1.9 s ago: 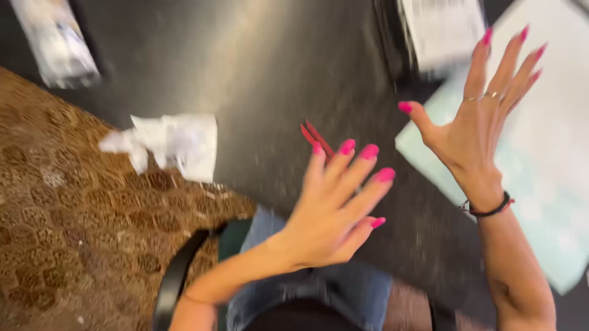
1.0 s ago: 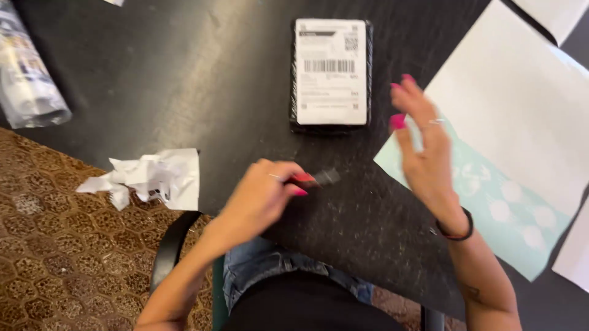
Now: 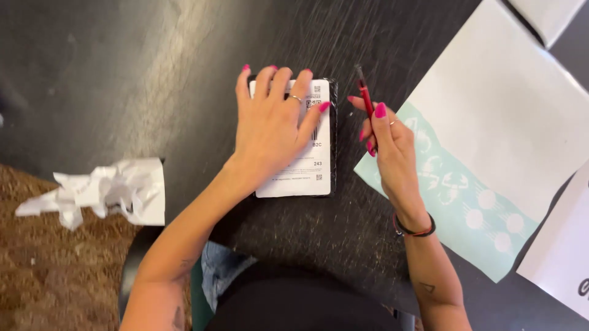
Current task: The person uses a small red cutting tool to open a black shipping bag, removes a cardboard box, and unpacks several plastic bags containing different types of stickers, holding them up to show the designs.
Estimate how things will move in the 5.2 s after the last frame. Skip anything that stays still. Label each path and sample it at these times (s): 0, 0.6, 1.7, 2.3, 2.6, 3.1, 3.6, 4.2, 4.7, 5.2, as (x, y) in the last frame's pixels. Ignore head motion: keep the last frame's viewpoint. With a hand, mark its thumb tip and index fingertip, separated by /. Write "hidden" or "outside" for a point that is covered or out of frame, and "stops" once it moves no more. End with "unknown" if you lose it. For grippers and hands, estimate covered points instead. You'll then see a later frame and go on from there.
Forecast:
small red utility knife: (367, 101) (339, 97) (421, 148) (364, 77) (357, 116) (368, 123) (383, 57) (377, 155) (390, 147) (375, 77)
black shipping bag with white label: (293, 138) (280, 109) (285, 101) (278, 91) (259, 87) (262, 87) (286, 109) (289, 114) (291, 120) (291, 121)
cardboard box with red label: hidden hidden hidden hidden (314, 107) (315, 108) (328, 146) (341, 146) (343, 147) (324, 146)
left hand: (322, 104)/(305, 75) (311, 178)/(287, 101) (269, 161)/(284, 91) (316, 89)/(308, 50) (291, 91)/(299, 73) (293, 93)/(295, 85) (315, 127)/(319, 120) (330, 124)/(340, 109) (335, 135)/(339, 123) (319, 129)/(326, 123)
right hand: (378, 107)/(352, 124) (340, 104)/(335, 70) (417, 152)/(406, 139) (338, 75)/(336, 67) (335, 121)/(334, 103) (366, 123)/(364, 106) (384, 65)/(388, 48) (377, 166)/(373, 140) (379, 145)/(381, 130) (378, 78)/(378, 69)

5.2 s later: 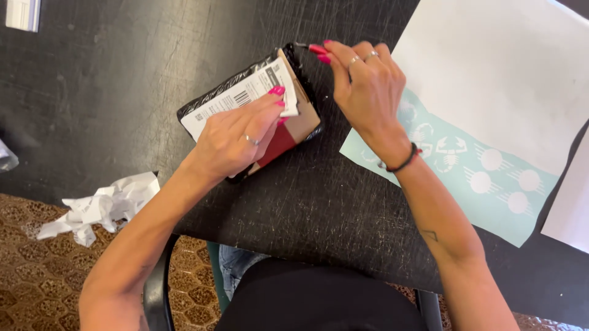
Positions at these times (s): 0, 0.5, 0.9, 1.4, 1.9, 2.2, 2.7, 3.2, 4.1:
small red utility knife: (324, 52) (377, 28) (296, 41) (305, 53) (305, 53) (305, 53) (317, 40) (303, 110) (429, 47)
black shipping bag with white label: (247, 110) (220, 88) (238, 122) (241, 106) (225, 61) (205, 56) (223, 94) (223, 90) (220, 71)
cardboard box with red label: (281, 129) (254, 102) (263, 163) (240, 142) (233, 122) (229, 121) (250, 129) (245, 128) (242, 107)
left hand: (273, 112)/(277, 105) (202, 64)/(199, 63) (264, 145)/(230, 105) (216, 110)/(223, 76) (198, 55)/(202, 57) (184, 57)/(185, 52) (238, 100)/(253, 42) (236, 83)/(242, 72) (219, 63)/(218, 49)
right hand: (328, 52)/(328, 43) (384, 29)/(373, 34) (318, 66)/(305, 39) (260, 134)/(269, 90) (265, 124)/(271, 84) (260, 122)/(260, 72) (331, 51)/(332, 39) (318, 113)/(302, 97) (440, 55)/(442, 30)

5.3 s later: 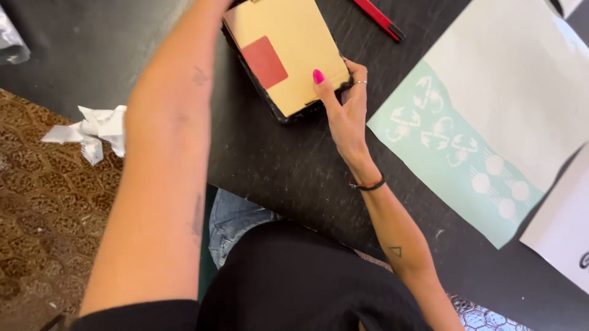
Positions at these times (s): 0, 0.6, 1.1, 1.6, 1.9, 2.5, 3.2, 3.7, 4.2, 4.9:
black shipping bag with white label: (276, 109) (324, 5) outside outside outside outside outside outside (274, 46) outside
cardboard box with red label: (287, 53) (313, 80) (298, 70) (300, 82) (292, 45) (314, 24) (309, 8) (313, 7) (310, 45) (306, 88)
left hand: (286, 17)/(272, 21) (304, 55)/outside (283, 8)/(287, 9) outside outside unknown
right hand: (319, 80)/(335, 66) (314, 65)/(335, 28) (327, 5)/(350, 43) outside/(359, 8) outside (326, 3)/outside (262, 11)/outside (277, 23)/outside unknown

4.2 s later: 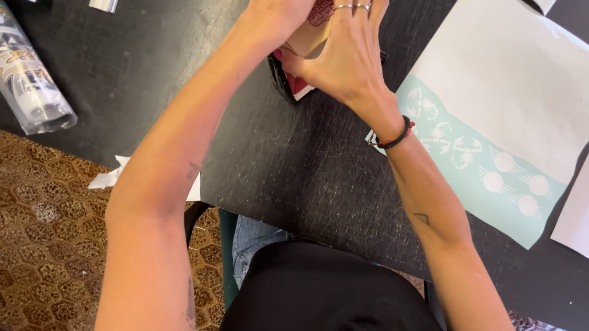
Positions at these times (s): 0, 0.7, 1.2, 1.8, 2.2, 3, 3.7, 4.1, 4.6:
small red utility knife: (380, 57) (380, 57) (377, 75) (375, 95) (366, 112) (351, 145) (330, 102) (352, 101) (350, 118)
black shipping bag with white label: (280, 78) (198, 29) hidden hidden hidden hidden outside stops
cardboard box with red label: (308, 74) (309, 110) (308, 114) (309, 117) (314, 120) (266, 94) (280, 74) (297, 81) (298, 88)
left hand: (291, 13)/(288, 17) (208, 26)/(201, 26) (289, 151)/(255, 90) (286, 164)/(244, 89) (300, 158)/(253, 97) (258, 128)/(211, 70) (289, 106)/(230, 70) (306, 122)/(250, 92) (307, 130)/(251, 98)

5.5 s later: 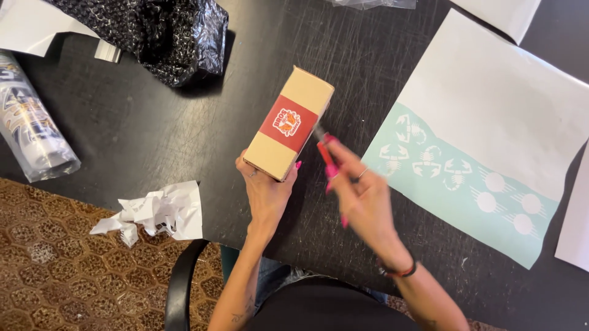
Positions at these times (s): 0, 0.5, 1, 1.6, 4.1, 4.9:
small red utility knife: (328, 154) (315, 189) (362, 75) (325, 85) stops
cardboard box with red label: (288, 123) (290, 114) (287, 120) (292, 119) (289, 124) (285, 146)
left hand: (297, 167)/(254, 148) (290, 166)/(266, 146) (281, 163)/(220, 108) (273, 151)/(260, 98) unknown
right hand: (331, 177)/(329, 146) (313, 206)/(310, 173) (374, 95)/(371, 65) (323, 134)/(325, 83) (336, 115)/(337, 92) (313, 163)/(306, 161)

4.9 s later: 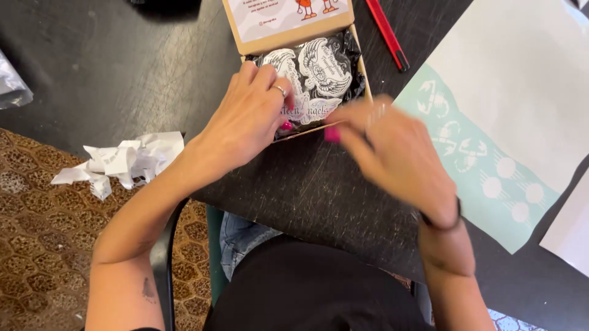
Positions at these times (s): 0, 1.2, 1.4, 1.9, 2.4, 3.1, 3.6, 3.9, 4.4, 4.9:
clear plastic bag of black-and-white stickers: (308, 81) (309, 95) (312, 98) (308, 99) (302, 70) (310, 74) (319, 78) (323, 67) (330, 35) (325, 48)
left hand: (281, 120)/(288, 101) (302, 95)/(298, 50) (322, 97)/(312, 67) (311, 93)/(304, 76) (275, 63)/(268, 36) (279, 53)/(286, 55) (292, 63)/(291, 84) (287, 44)/(272, 5) (310, 85)/(293, 43) (298, 88)/(288, 59)
right hand: (337, 136)/(326, 131) (333, 90)/(333, 59) (338, 87)/(337, 56) (387, 41)/(382, 12) (321, 107)/(324, 39) (328, 103)/(334, 47) (348, 78)/(344, 61) (346, 74)/(350, 33) (355, 66)/(360, 23) (384, 46)/(357, 31)

